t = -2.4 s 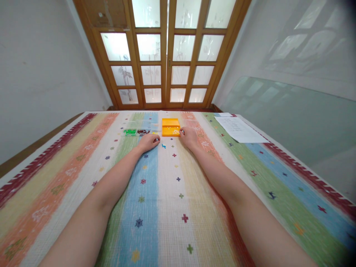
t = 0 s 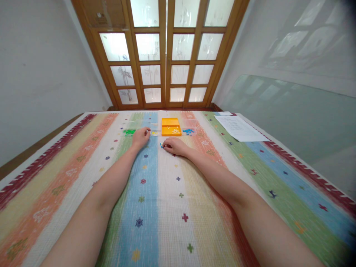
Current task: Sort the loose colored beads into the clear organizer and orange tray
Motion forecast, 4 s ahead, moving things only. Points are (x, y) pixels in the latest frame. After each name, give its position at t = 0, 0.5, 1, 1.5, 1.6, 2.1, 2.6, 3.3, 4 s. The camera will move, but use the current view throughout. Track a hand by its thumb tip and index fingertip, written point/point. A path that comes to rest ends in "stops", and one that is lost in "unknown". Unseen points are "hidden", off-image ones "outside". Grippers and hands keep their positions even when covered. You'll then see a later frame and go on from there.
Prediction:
small blue bead: (161, 145) (161, 145) (161, 145) (161, 145) (161, 145) (162, 145) (167, 138) (174, 133) hidden
left hand: (149, 133)/(150, 132) (156, 137)/(157, 136) (161, 143)/(163, 144) (160, 141)/(161, 142) (159, 140)/(160, 140) stops
right hand: (165, 148)/(163, 148) (167, 145)/(166, 145) (190, 127)/(188, 127) (172, 138)/(170, 138) (167, 143)/(165, 144) (164, 147)/(162, 147) (168, 140)/(166, 140) (175, 135)/(173, 134) (167, 145)/(166, 146)

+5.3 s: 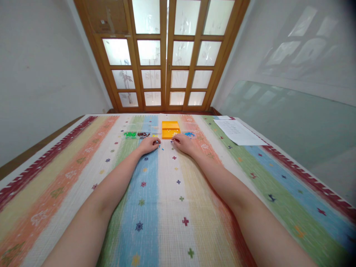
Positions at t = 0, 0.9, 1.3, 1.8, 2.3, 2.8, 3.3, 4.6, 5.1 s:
small blue bead: (172, 141) (172, 139) (185, 133) hidden hidden hidden hidden hidden hidden
small blue bead: (161, 148) (161, 146) (162, 143) (167, 142) (167, 142) (188, 132) hidden hidden hidden
left hand: (158, 145)/(160, 144) (159, 147)/(159, 147) (161, 144)/(161, 145) (166, 143)/(166, 144) (167, 143)/(167, 145) (165, 145)/(167, 147) (148, 155)/(149, 146) (157, 159)/(156, 146) (161, 161)/(161, 146)
right hand: (174, 141)/(172, 141) (173, 139)/(172, 141) (188, 133)/(186, 133) (169, 143)/(169, 144) (169, 145)/(168, 145) (189, 132)/(186, 132) (175, 147)/(174, 146) (168, 157)/(167, 146) unknown

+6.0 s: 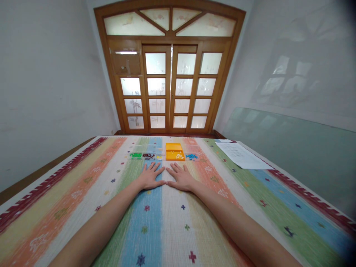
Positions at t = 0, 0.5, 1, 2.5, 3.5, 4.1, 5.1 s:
clear lid of blue bead box: (190, 149) (190, 149) (190, 149) (190, 149) hidden (191, 149) (192, 156)

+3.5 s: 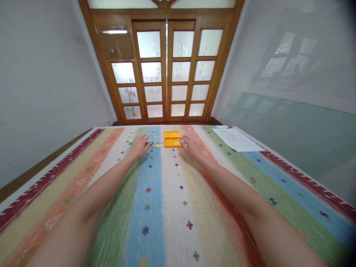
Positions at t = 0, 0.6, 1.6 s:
left hand: (149, 144)/(150, 138) (145, 142)/(144, 136) (149, 153)/(149, 143)
right hand: (182, 142)/(179, 139) (189, 140)/(188, 135) (184, 152)/(184, 143)

